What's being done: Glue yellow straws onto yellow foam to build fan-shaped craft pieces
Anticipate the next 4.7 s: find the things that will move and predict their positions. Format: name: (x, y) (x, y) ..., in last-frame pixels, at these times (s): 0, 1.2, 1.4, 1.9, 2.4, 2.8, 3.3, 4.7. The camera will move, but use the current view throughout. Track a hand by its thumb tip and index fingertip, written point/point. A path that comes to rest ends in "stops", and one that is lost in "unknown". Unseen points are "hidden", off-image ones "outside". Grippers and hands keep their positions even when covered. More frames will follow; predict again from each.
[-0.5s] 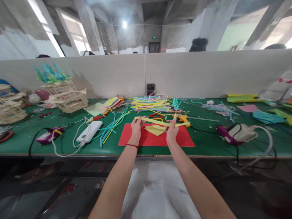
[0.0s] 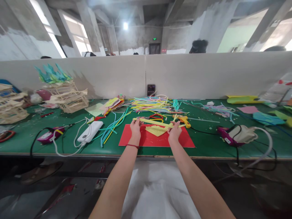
bunch of yellow straws: (157, 123) (157, 121) (157, 121) (157, 113) (174, 122) (175, 121) (168, 117) (167, 115)
orange glue gun: (184, 120) (185, 118) (189, 114) (190, 117) stops
left hand: (140, 117)/(140, 118) (140, 117)/(140, 120) (140, 117)/(140, 120) (136, 116)/(137, 118) (150, 120)/(148, 120) (150, 123)/(150, 123) (139, 118)/(140, 121) (148, 121)/(150, 123)
right hand: (181, 119)/(171, 122) (185, 123)/(188, 123) (190, 120)/(192, 120) (170, 115)/(169, 119) (163, 119)/(162, 122) (165, 119)/(166, 121) (162, 119)/(164, 122) (167, 122)/(166, 123)

